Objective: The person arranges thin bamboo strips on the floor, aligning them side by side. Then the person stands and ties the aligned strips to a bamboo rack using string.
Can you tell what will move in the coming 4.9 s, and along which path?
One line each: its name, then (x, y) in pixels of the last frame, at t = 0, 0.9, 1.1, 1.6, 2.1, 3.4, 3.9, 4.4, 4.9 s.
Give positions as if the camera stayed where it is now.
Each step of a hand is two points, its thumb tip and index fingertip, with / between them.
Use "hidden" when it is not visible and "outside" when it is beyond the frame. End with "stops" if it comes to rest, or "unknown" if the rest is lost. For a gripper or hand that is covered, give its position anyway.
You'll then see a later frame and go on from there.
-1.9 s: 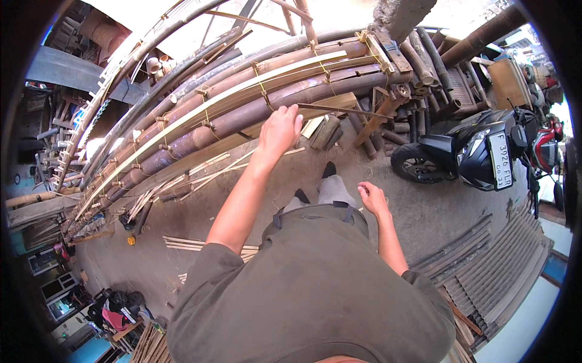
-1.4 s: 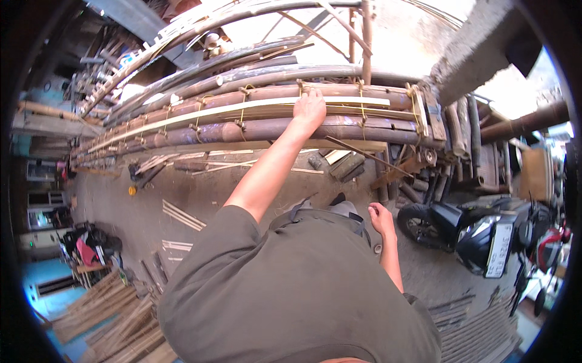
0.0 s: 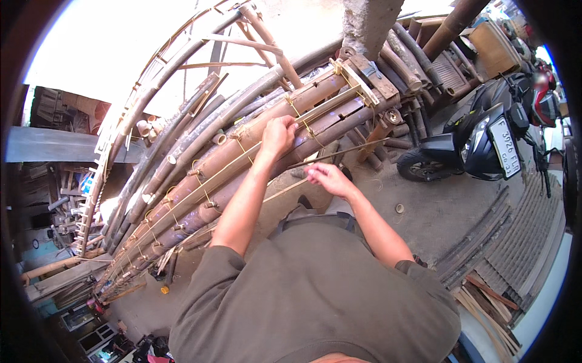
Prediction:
yellow string: (346, 77) (346, 77) (346, 77) (350, 94) (320, 91) (344, 78) stops
yellow string: (305, 127) (308, 130) (305, 121) (298, 116) stops
yellow string: (246, 152) (246, 152) (246, 152) (246, 152) (246, 152) hidden (236, 154) (252, 164) (243, 154)
left hand: (296, 125)/(295, 123) (298, 121)/(298, 124) (284, 78)/(290, 81) (345, 98)/(342, 93) (351, 99)/(349, 94) (291, 65)/(284, 64) (256, 160)/(254, 161) (247, 153)/(249, 154) (229, 117)/(229, 114)
right hand: (311, 171)/(307, 170) (311, 169)/(324, 172) (306, 173)/(320, 177) (364, 132)/(357, 126) (291, 98)/(295, 104) (329, 162)/(330, 157) (190, 179)/(191, 182) (264, 208)/(274, 207) (266, 203)/(272, 203)

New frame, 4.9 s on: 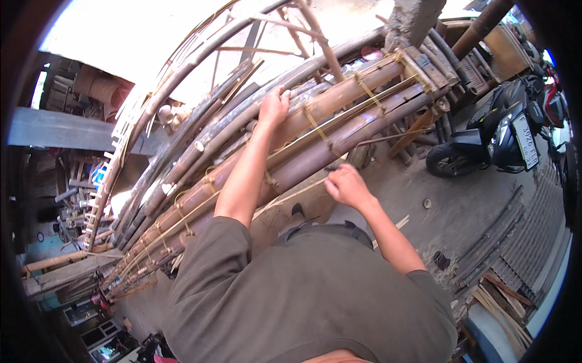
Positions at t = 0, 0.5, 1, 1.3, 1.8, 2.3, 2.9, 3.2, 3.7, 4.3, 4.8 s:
yellow string: (269, 179) (265, 169) (224, 192) (243, 170) (263, 163) (280, 153) stops
yellow string: (212, 184) (212, 184) (212, 184) (212, 184) (212, 184) (219, 202) (222, 215) (213, 200) (208, 200) stops
yellow string: (184, 220) (184, 220) (184, 220) (184, 220) (184, 220) (184, 220) (184, 220) (184, 220) (187, 220) (165, 227) (189, 214)
left hand: (286, 93)/(284, 91) (264, 168)/(259, 160) (265, 167)/(261, 162) (258, 163)/(259, 161) (242, 118)/(245, 120) (229, 195)/(225, 187) (220, 190)/(225, 188) (202, 150)/(207, 149) (180, 203)/(183, 203) (186, 213)/(190, 211) (180, 174)/(184, 172)
right hand: (328, 184)/(333, 184) (283, 188)/(274, 191) (205, 203)/(213, 200) (222, 156)/(232, 161) (272, 217)/(279, 217) (233, 199)/(226, 201) (226, 236)/(238, 238) (227, 239)/(239, 241) (207, 241)/(205, 238) (156, 218)/(168, 227) (199, 253)/(206, 253)

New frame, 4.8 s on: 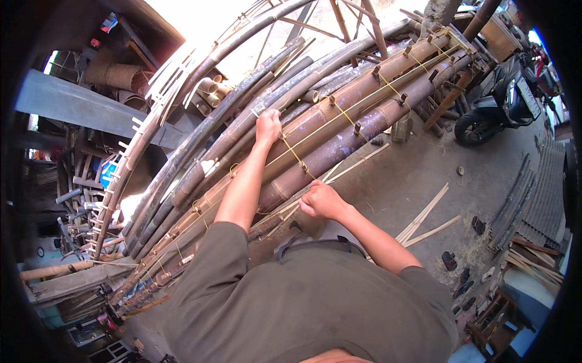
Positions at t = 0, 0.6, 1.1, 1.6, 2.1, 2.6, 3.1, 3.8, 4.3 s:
yellow string: (294, 152) (258, 179) stops
yellow string: (234, 171) (239, 179) (257, 196) (262, 183) (224, 215) (203, 213) (216, 218) (217, 210) (217, 210)
yellow string: (203, 220) (203, 220) (203, 220) (203, 220) (203, 220) (203, 220) (203, 220) (186, 243) (173, 235)
left hand: (277, 110)/(277, 112) (254, 185)/(247, 178) (251, 180)/(253, 182) (241, 144)/(245, 145) (187, 187)/(185, 177) (218, 205)/(222, 199) (198, 186)/(205, 186) (186, 234)/(188, 230) (186, 230)/(190, 225)
right hand: (303, 205)/(311, 206) (203, 200)/(207, 206) (259, 233)/(270, 234) (292, 239)/(297, 235) (233, 257)/(233, 250) (195, 185)/(207, 176) (223, 254)/(235, 257) (205, 255)/(203, 254) (156, 227)/(168, 228)

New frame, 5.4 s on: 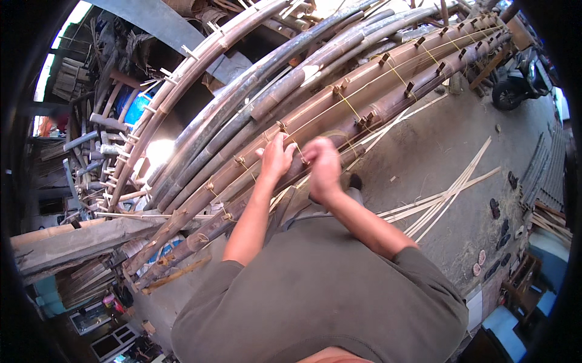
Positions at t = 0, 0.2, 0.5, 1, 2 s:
yellow string: (297, 148) (249, 150) (261, 147) (293, 143) (296, 139)
yellow string: (250, 173) (250, 173) (250, 173) (250, 173) (230, 182)
left hand: (293, 143)/(285, 136) (287, 139)/(283, 127) (282, 139)/(283, 141) (278, 93)/(278, 94) (249, 169)/(252, 168)
right hand: (316, 143)/(308, 150) (236, 147)/(248, 148) (271, 165)/(288, 171) (311, 193)/(313, 192) (227, 206)/(242, 207)

